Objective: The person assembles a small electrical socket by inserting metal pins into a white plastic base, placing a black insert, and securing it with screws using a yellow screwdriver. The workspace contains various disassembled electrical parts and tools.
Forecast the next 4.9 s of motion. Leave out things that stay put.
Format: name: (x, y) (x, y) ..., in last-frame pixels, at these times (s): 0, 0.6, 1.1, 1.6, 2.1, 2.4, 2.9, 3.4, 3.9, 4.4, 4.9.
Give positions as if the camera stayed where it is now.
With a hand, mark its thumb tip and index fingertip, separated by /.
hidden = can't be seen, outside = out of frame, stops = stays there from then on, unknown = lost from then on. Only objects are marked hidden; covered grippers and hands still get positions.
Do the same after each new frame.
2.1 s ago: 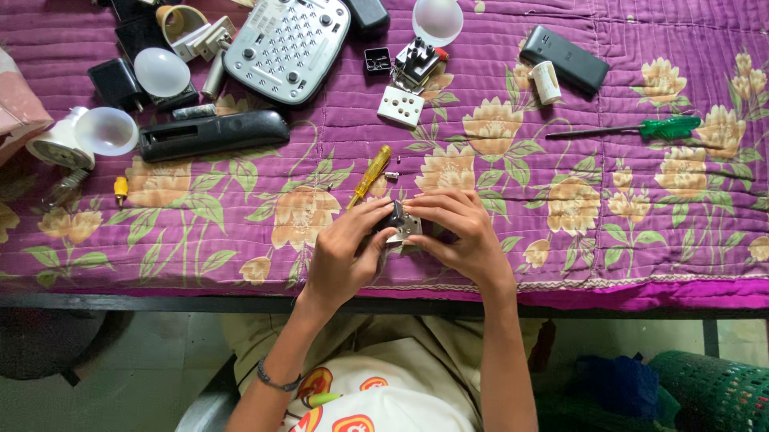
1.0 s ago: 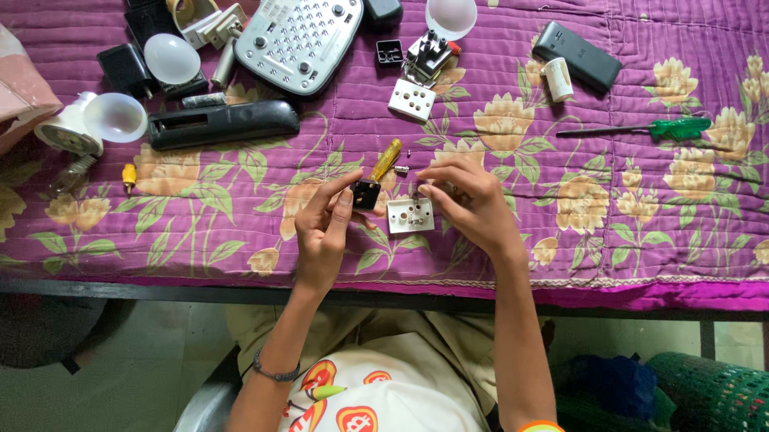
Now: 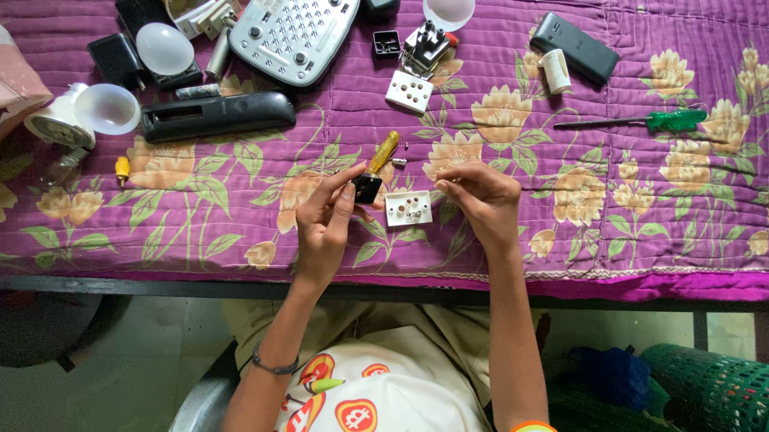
small metal pin: (436, 184) (431, 182) (434, 176) (421, 161) (415, 169) (417, 177) (435, 172) (445, 167) (442, 175) (431, 175) (426, 177)
left hand: (351, 189)/(363, 165) (353, 190)/(364, 166) (355, 189)/(365, 165) (355, 187)/(366, 163) (359, 192)/(371, 168) (361, 192)/(373, 170) (359, 193)/(371, 170) (362, 196)/(373, 173) stops
right hand: (442, 183)/(444, 173) (443, 187)/(440, 176) (446, 188)/(444, 166) (461, 169)/(462, 158) (423, 181)/(418, 168) (421, 183)/(423, 176) (438, 177)/(439, 171) (448, 175)/(450, 164) (447, 185)/(447, 170) (440, 183)/(438, 174) (436, 186)/(428, 176)

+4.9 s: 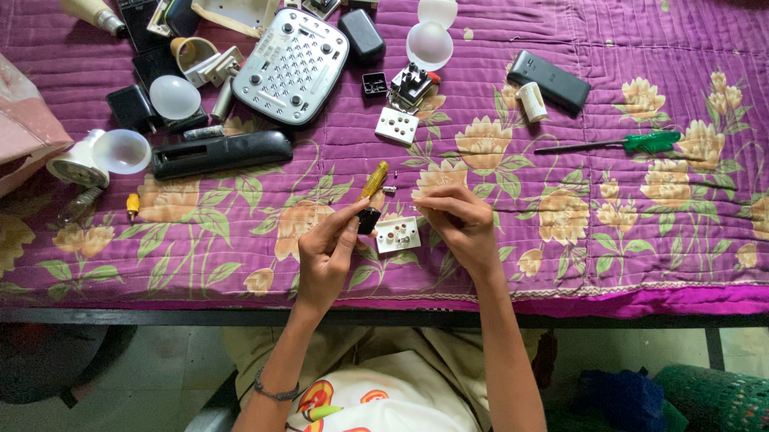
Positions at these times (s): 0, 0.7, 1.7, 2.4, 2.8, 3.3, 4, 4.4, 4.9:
small metal pin: (416, 203) (398, 227) stops
right hand: (425, 210)/(417, 201) (404, 229)/(401, 221) (408, 230)/(404, 223) (415, 229)/(412, 211) (412, 246)/(408, 229) (406, 252)/(405, 239) (404, 251)/(405, 237) (405, 251)/(405, 237) (421, 228)/(423, 221)

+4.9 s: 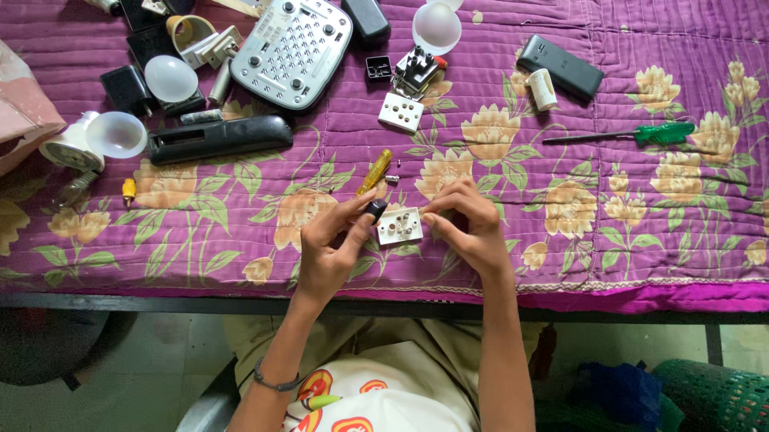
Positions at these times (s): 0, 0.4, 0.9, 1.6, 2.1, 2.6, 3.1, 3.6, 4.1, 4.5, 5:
white plastic socket base: (399, 226) (399, 226) (399, 226) (400, 228) (397, 222) (415, 238) (430, 248) (430, 254) (425, 254) (414, 247) (420, 250)
black socket insert: (374, 210) (357, 201) (334, 201) (329, 195) stops
small metal pin: (401, 222) (401, 222) (401, 222) (404, 223) (401, 216) (421, 232) (436, 240) (434, 246) (429, 246) (418, 239) hidden
thick metal pin: (392, 178) (392, 178) (389, 180) (420, 160) (438, 163) (433, 193) (428, 224) (422, 257) (417, 256) (408, 250) (412, 253)
left hand: (371, 218)/(373, 192) (361, 218)/(349, 187) (343, 218)/(329, 191) (394, 252)/(387, 204) (391, 247)/(375, 200) (406, 266)/(395, 214) (419, 278)/(409, 217) (418, 283)/(411, 221) (413, 282)/(408, 220) (405, 272)/(400, 229) (407, 278)/(407, 236)
right hand: (425, 220)/(427, 212) (438, 204)/(441, 202) (394, 182)/(397, 174) (424, 165)/(427, 157) (450, 169)/(448, 156) (426, 256)/(428, 243) (430, 263)/(429, 236) (437, 265)/(430, 247) (428, 266)/(425, 240) (437, 261)/(421, 247) (429, 264)/(419, 241)

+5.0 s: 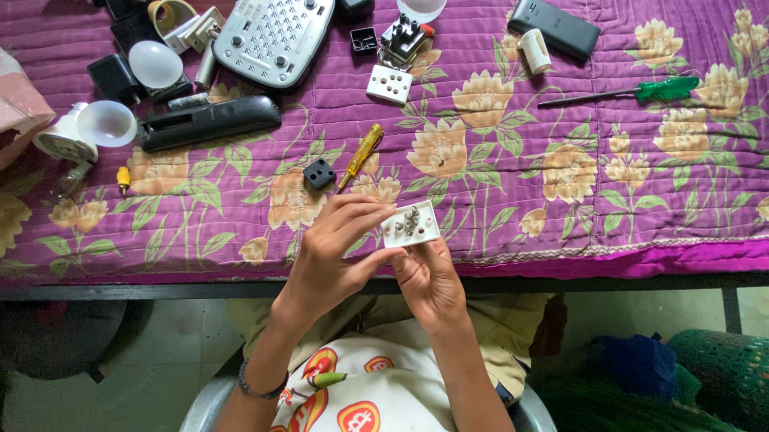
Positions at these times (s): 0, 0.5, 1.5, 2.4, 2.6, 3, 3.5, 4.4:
white plastic socket base: (410, 224) (415, 233) (394, 216) (391, 215) stops
left hand: (395, 252)/(393, 209) (400, 260)/(401, 218) (384, 239)/(380, 203) (388, 239)/(375, 199) stops
right hand: (421, 238)/(411, 216) (423, 241)/(417, 220) (396, 225)/(408, 217) (405, 223)/(409, 210) (401, 223)/(403, 210) (402, 225)/(403, 211) (402, 224)/(403, 208) (389, 204)/(384, 191)

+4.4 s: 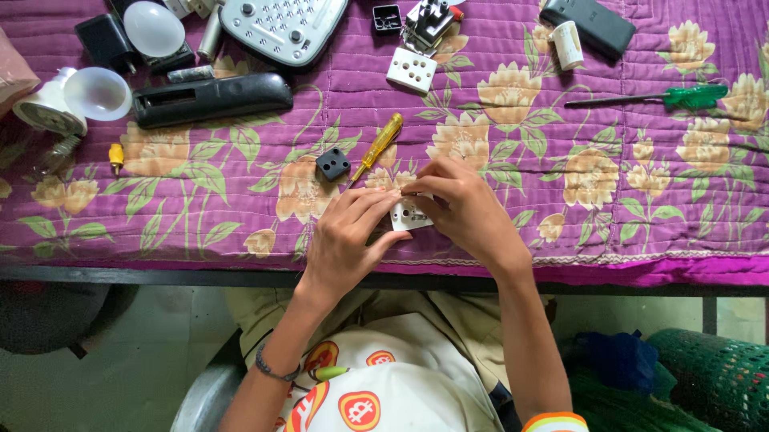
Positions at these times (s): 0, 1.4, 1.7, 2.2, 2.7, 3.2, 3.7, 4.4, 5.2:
left hand: (406, 237)/(396, 192) (417, 242)/(423, 212) (415, 232)/(422, 217) (424, 233)/(428, 215) (418, 231)/(426, 219) (420, 231)/(433, 216) (418, 227)/(430, 199) (419, 233)/(415, 181) (419, 234)/(416, 184)
right hand: (410, 200)/(406, 186) (438, 183)/(439, 171) (437, 184)/(438, 171) (435, 185)/(436, 173) (435, 187)/(436, 174) (445, 179)/(445, 167) (451, 175)/(453, 164) (434, 206)/(433, 196) (430, 209)/(430, 197)

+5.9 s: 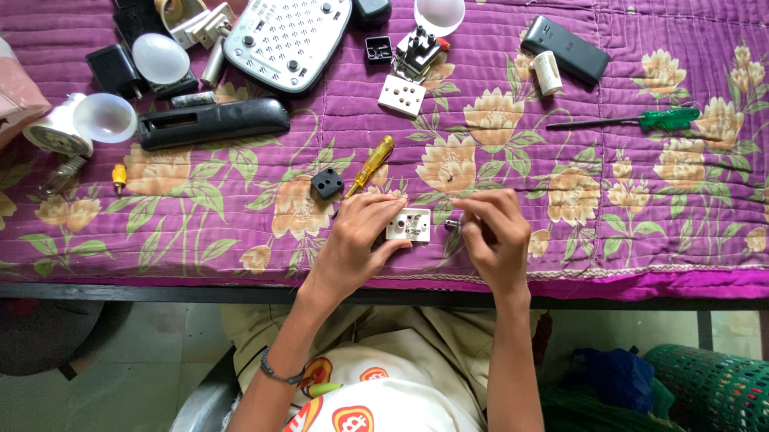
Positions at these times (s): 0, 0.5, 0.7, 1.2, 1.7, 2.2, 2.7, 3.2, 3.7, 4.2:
thick metal pin: (452, 223) (471, 214) (464, 213) (411, 214) hidden hidden hidden hidden hidden hidden
left hand: (408, 245)/(405, 199) (410, 248)/(404, 200) (408, 246)/(404, 198) (411, 244)/(394, 175) (404, 241)/(392, 173) (408, 243)/(385, 168) (412, 243)/(385, 168) (413, 244)/(388, 175) (413, 242)/(385, 166) (412, 242)/(386, 167)
right hand: (469, 220)/(457, 200) (471, 220)/(477, 204) (465, 219)/(465, 201) (425, 222)/(422, 205) (410, 227)/(405, 220) (411, 231)/(395, 215) (410, 231)/(403, 219) (400, 228)/(400, 212) (408, 229)/(396, 216) (404, 229)/(400, 218)

